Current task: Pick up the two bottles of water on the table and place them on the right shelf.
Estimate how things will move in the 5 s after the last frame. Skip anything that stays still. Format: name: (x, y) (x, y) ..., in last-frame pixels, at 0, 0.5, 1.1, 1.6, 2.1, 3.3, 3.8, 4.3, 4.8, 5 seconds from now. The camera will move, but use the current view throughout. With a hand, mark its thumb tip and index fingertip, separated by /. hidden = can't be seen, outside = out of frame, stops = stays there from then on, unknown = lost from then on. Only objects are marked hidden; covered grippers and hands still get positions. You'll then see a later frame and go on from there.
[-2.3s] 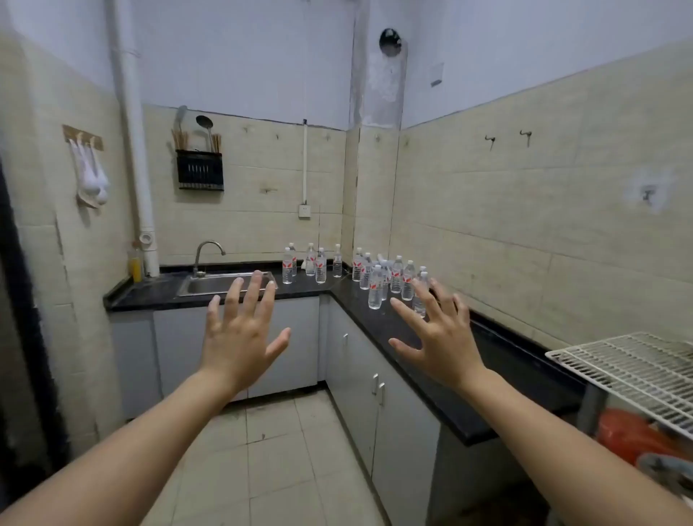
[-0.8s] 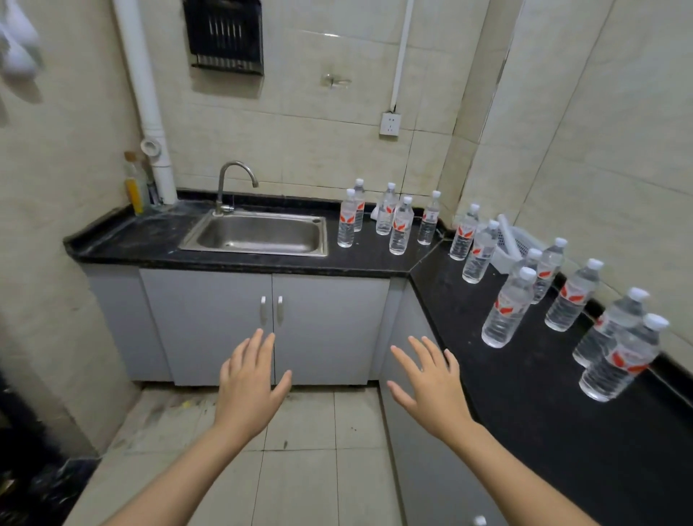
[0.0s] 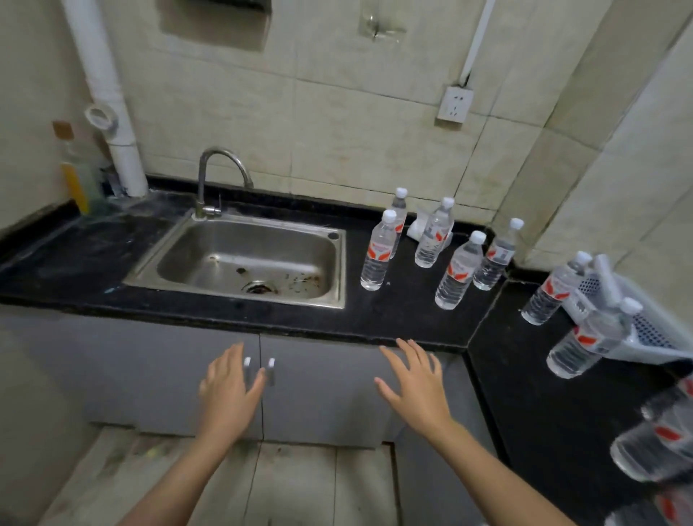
clear water bottle with red label: (378, 253) (378, 253) (378, 248) (380, 247) (390, 272) outside hidden hidden hidden hidden
clear water bottle with red label: (459, 272) (459, 272) (461, 270) (461, 273) (453, 328) hidden hidden hidden hidden hidden
left hand: (260, 367)/(237, 341) (363, 296)/(348, 279) (392, 257)/(370, 226) (392, 258)/(380, 232) (400, 281)/(396, 258) outside unknown
right hand: (376, 373)/(381, 339) (421, 314)/(437, 298) (445, 262)/(489, 251) (446, 265)/(480, 259) (443, 316)/(477, 310) unknown

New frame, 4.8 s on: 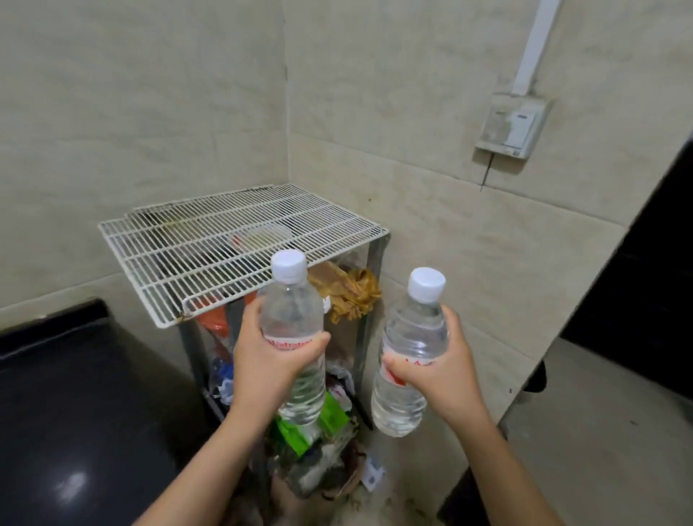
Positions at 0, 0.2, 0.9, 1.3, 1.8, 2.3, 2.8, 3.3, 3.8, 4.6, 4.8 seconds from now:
clear water bottle with red label: (293, 338) (257, 245) (221, 172) (253, 156) (267, 146) (265, 146) (264, 150) (264, 150) hidden hidden hidden
clear water bottle with red label: (409, 354) (374, 263) (316, 165) (317, 156) (297, 140) (291, 144) (293, 131) (299, 140) hidden hidden hidden
left hand: (326, 339)/(288, 296) (294, 250)/(256, 208) (242, 169)/(205, 153) (268, 151)/(234, 141) (279, 145)/(246, 137) (275, 143)/(244, 134) (221, 152)/(196, 153) (36, 205)/outside unknown
right hand: (381, 364)/(412, 310) (351, 272)/(377, 225) (300, 161)/(318, 136) (301, 149)/(318, 137) (280, 143)/(289, 127) (277, 147)/(281, 131) (273, 132)/(289, 111) (188, 146)/(182, 121) outside unknown

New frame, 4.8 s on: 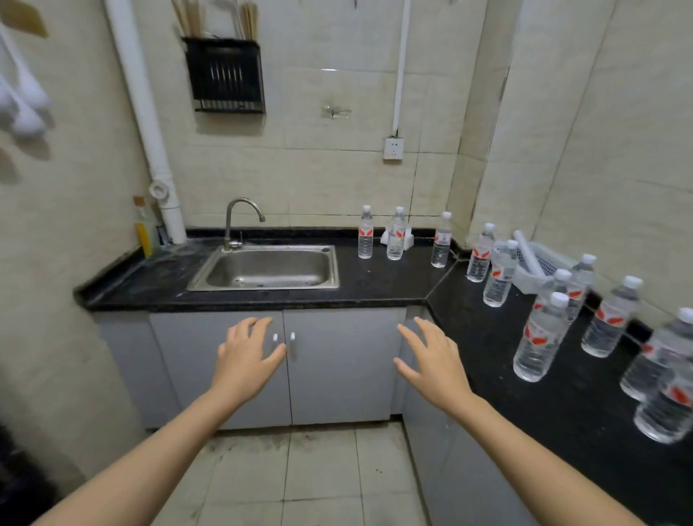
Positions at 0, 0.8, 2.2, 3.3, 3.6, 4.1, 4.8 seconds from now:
clear water bottle with red label: (365, 233) (365, 233) (365, 233) (366, 234) (370, 240) (410, 266) (521, 417)
clear water bottle with red label: (396, 234) (396, 234) (396, 232) (393, 240) (394, 251) (427, 277) (528, 466)
left hand: (280, 340)/(268, 314) (292, 252)/(286, 244) (367, 235)/(352, 224) (373, 229)/(365, 220) (374, 238)/(369, 226) (418, 262)/(424, 245) (528, 422)/(560, 401)
right hand: (394, 355)/(401, 319) (353, 264)/(360, 247) (391, 230)/(406, 221) (384, 235)/(401, 229) (387, 245)/(405, 241) (422, 267)/(445, 267) (527, 441)/(572, 472)

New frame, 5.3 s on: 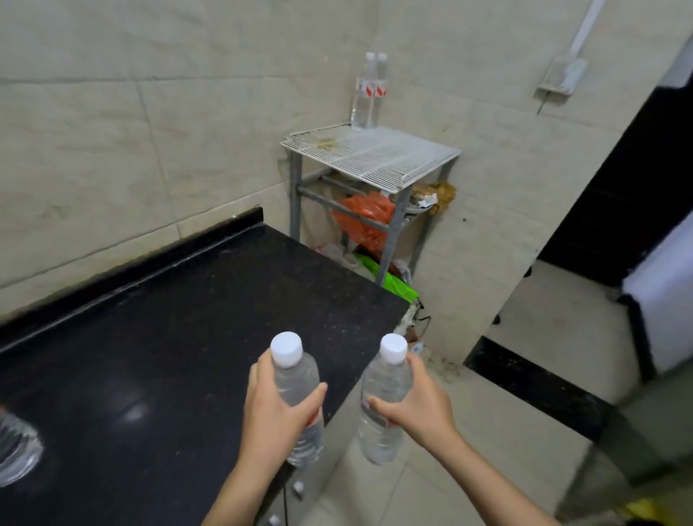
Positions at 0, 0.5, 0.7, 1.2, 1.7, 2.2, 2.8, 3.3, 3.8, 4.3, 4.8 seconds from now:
clear water bottle with red label: (297, 399) (411, 336) (458, 311) (495, 221) (484, 132) (476, 109) (440, 95) (403, 92) (382, 99) stops
clear water bottle with red label: (384, 399) (492, 372) (535, 346) (563, 249) (526, 165) (493, 132) (448, 106) (404, 97) (387, 105) (389, 103) (389, 97)
left hand: (323, 389)/(289, 350) (435, 330)/(416, 300) (481, 304)/(463, 279) (510, 210)/(496, 188) (499, 129)/(487, 106) (487, 102)/(479, 87) (448, 86)/(445, 69) (417, 78)/(402, 64) (397, 85)/(375, 68) (394, 97)/(374, 71) (379, 122)/(358, 115)
right hand: (365, 399)/(387, 356) (481, 360)/(507, 335) (530, 332)/(553, 312) (567, 235)/(583, 217) (528, 154)/(544, 139) (505, 121)/(520, 105) (463, 92)/(472, 81) (415, 78)/(421, 69) (397, 83)/(398, 75) (399, 89)/(400, 75) (404, 107)/(401, 102)

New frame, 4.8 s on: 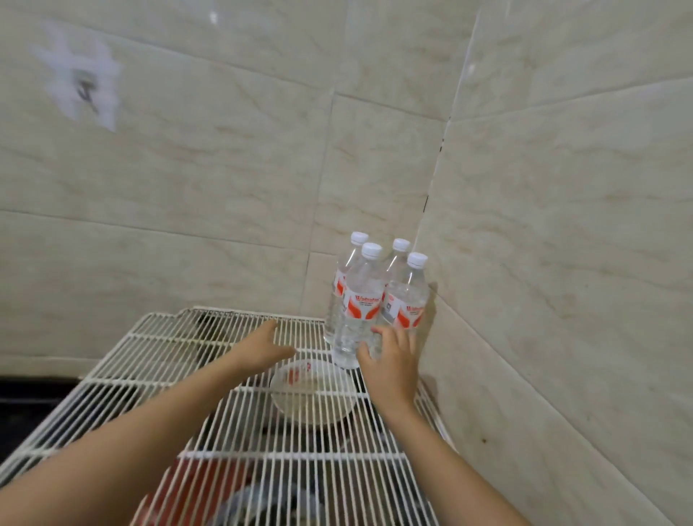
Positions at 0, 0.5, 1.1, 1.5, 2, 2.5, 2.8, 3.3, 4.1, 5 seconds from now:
left hand: (294, 347)/(275, 317) outside unknown
right hand: (361, 340)/(372, 326) (206, 372)/(213, 358) outside unknown

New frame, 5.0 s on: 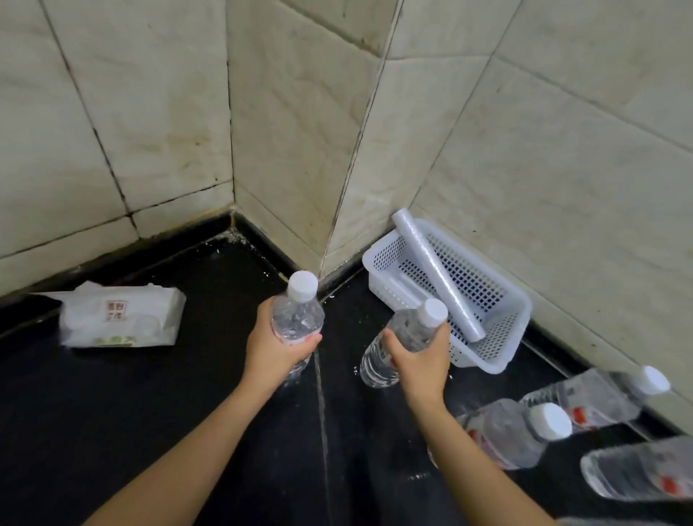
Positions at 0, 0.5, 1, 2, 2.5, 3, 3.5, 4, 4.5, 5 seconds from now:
clear water bottle with red label: (296, 325) (293, 329) (315, 424) outside hidden hidden hidden hidden hidden hidden
clear water bottle with red label: (401, 343) (402, 354) (444, 518) hidden hidden hidden hidden hidden hidden hidden
left hand: (320, 337)/(290, 298) (321, 342)/(284, 307) (353, 463)/(325, 391) unknown
right hand: (382, 331)/(418, 313) (384, 350)/(420, 328) outside/(479, 503) unknown

